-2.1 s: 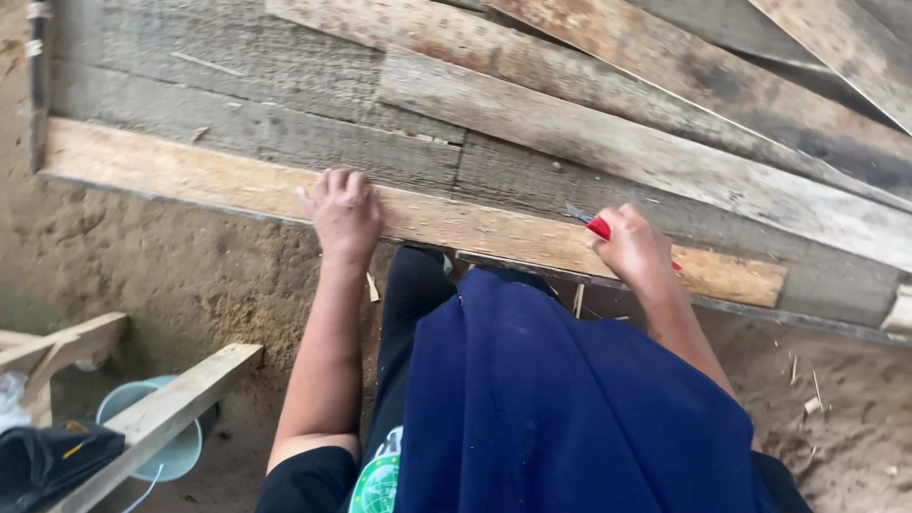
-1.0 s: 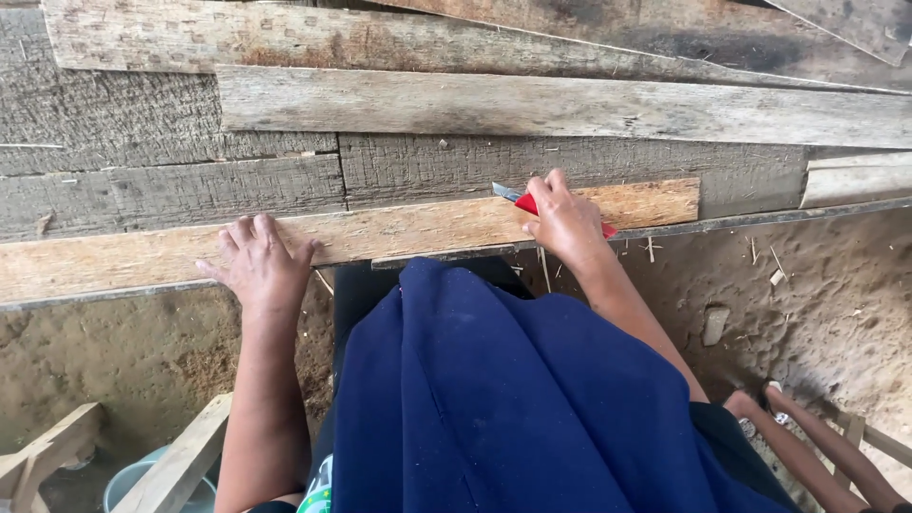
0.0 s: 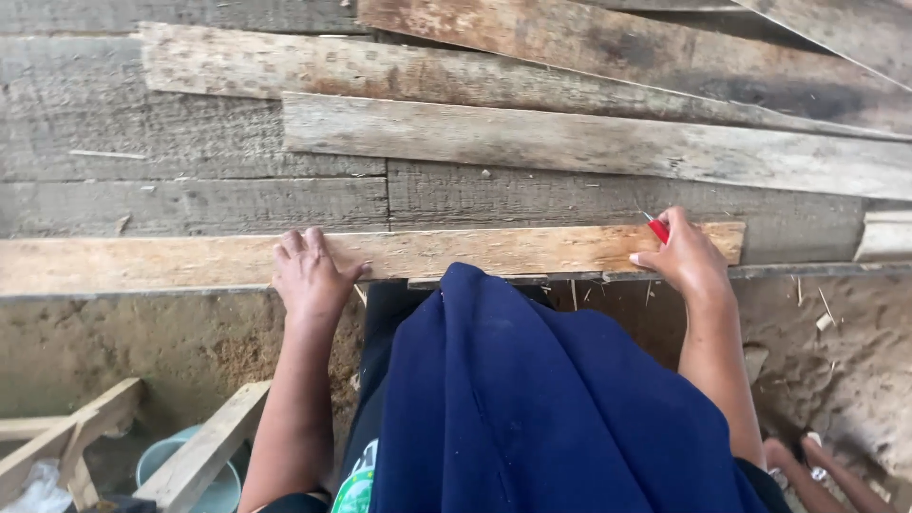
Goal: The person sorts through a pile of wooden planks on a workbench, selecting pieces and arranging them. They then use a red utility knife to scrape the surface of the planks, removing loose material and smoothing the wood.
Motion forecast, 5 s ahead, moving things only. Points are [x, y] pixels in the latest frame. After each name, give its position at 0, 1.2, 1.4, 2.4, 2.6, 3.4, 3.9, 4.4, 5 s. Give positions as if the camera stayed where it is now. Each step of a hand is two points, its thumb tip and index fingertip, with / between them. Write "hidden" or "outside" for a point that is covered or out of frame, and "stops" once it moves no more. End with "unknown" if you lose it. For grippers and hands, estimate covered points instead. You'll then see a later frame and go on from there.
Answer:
red utility knife: [658, 229] [535, 130] [605, 69] [619, 76] [565, 115] [527, 79] [504, 207] [553, 213] [532, 199]
pale grey plank: [613, 144] [556, 181] [542, 177] [906, 172] stops
brown plank with dark stain: [656, 56] [656, 56] [656, 56] [636, 93] [578, 148] [571, 200] stops
long mottled plank with chipped end: [484, 81] [484, 81] [484, 81] [484, 81] [484, 81] [401, 82] [386, 150] [465, 230] [351, 147]
left hand: [364, 268]/[318, 241] [415, 220]/[408, 205] [413, 218]/[405, 203] [416, 186]/[413, 183] [418, 159]/[411, 157] [416, 146]/[408, 105] [224, 157]/[253, 136] [130, 152]/[177, 146] [129, 197]/[155, 214]
right hand: [636, 261]/[662, 227] [531, 156]/[529, 135] [593, 105]/[600, 66] [618, 104]/[621, 82] [579, 135]/[554, 123] [529, 101]/[523, 75] [493, 223]/[504, 220] [533, 219]/[514, 202] [523, 154]/[544, 168]

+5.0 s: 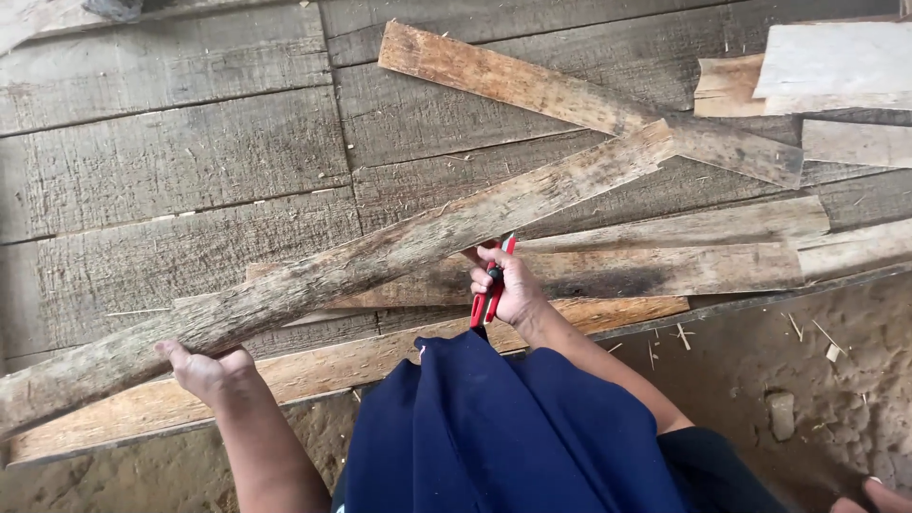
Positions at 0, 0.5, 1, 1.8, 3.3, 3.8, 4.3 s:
red utility knife: [492, 285] [516, 286] [568, 267] [599, 231] [818, 167] [847, 136] hidden
long mottled plank with chipped end: [342, 271] [294, 270] [290, 267] [290, 256] stops
short light plank: [859, 144] [859, 144] [859, 144] [859, 144] [859, 144] [893, 151] hidden
left hand: [161, 342]/[178, 355] [147, 317]/[131, 345] [142, 300]/[109, 312] [533, 208]/[517, 167] [544, 200]/[531, 161] [539, 207]/[521, 178] [673, 212]/[651, 154]
right hand: [477, 252]/[496, 259] [506, 258]/[501, 258] [563, 239]/[567, 230] [586, 214]/[588, 215] [814, 171]/[811, 161] [847, 148]/[846, 126] unknown

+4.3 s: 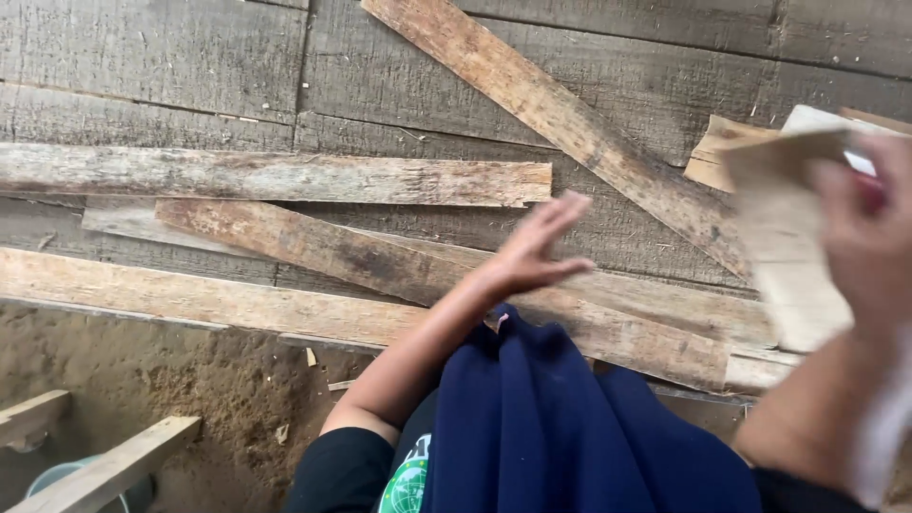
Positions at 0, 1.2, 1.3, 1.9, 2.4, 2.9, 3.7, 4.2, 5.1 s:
red utility knife: hidden [479, 223] [477, 224] [480, 257] [470, 265] [465, 267] [512, 217] [480, 213] [481, 233]
short light plank: hidden [448, 161] [449, 163] [458, 195] [454, 201] stops
left hand: [587, 269]/[585, 200] [407, 198]/[410, 142] [421, 185]/[424, 137] [467, 201]/[462, 152] [463, 208]/[459, 159] [460, 213]/[460, 163] stops

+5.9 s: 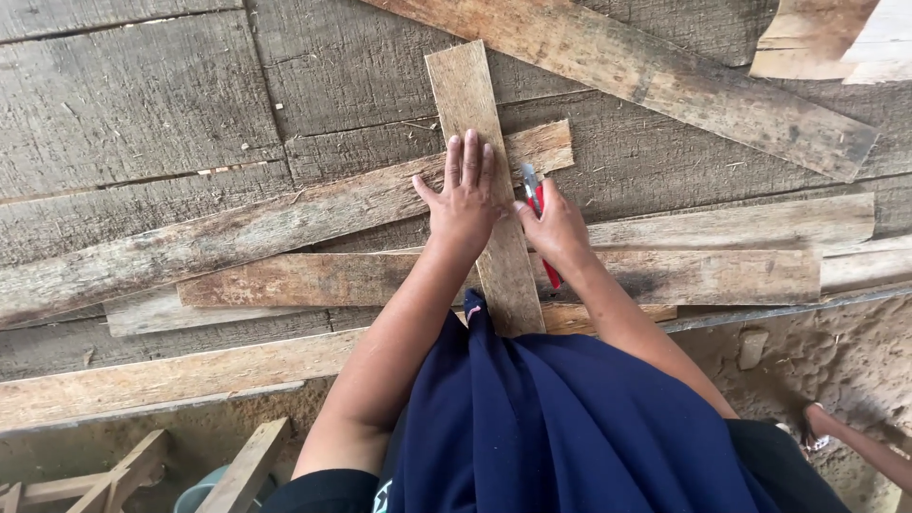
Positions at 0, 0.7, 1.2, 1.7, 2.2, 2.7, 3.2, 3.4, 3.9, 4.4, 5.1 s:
red utility knife: [539, 211] [528, 226] [532, 234] [541, 270] [543, 281] [515, 191] [516, 201] [520, 211] [537, 245] [540, 255] [547, 264]
left hand: [503, 213]/[489, 150] [492, 203]/[488, 151] [486, 199]/[488, 150] [495, 212]/[487, 154] [497, 213]/[484, 152] [497, 212]/[484, 151] [498, 214]/[486, 153] [498, 213]/[486, 151] [492, 210]/[485, 155] [487, 211]/[487, 154] [497, 212]/[486, 153]
right hand: [514, 212]/[527, 209] [505, 168]/[515, 161] [506, 174]/[515, 164] [509, 202]/[521, 188] [509, 209]/[518, 198] [513, 206]/[521, 199] [513, 216]/[521, 203] [520, 233]/[528, 221] [507, 172]/[518, 162] [507, 184]/[516, 171] [519, 201]/[530, 196]

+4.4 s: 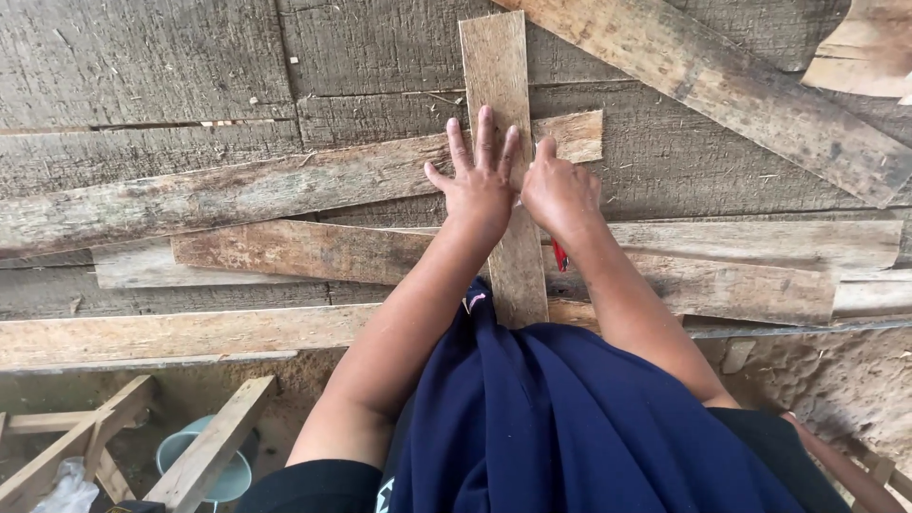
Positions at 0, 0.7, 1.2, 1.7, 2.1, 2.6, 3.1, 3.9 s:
red utility knife: [556, 248] [562, 258] [557, 225] [536, 146] [562, 188] [550, 232] [545, 228] [531, 232]
long mottled plank with chipped end: [271, 190] [271, 190] [271, 190] [271, 190] [271, 190] [266, 176] [266, 172] [259, 172]
left hand: [505, 195]/[512, 134] [515, 198]/[511, 133] [515, 196]/[512, 133] [515, 199]/[513, 136] [492, 192]/[495, 126] [457, 187]/[463, 139] [444, 173]/[447, 121] [495, 166]/[493, 111]
right hand: [531, 169]/[541, 156] [542, 189]/[552, 184] [529, 154]/[542, 138] [537, 160]/[551, 140] [535, 198]/[558, 183] [525, 212]/[539, 200] [523, 214]/[534, 203] [517, 212]/[539, 195]

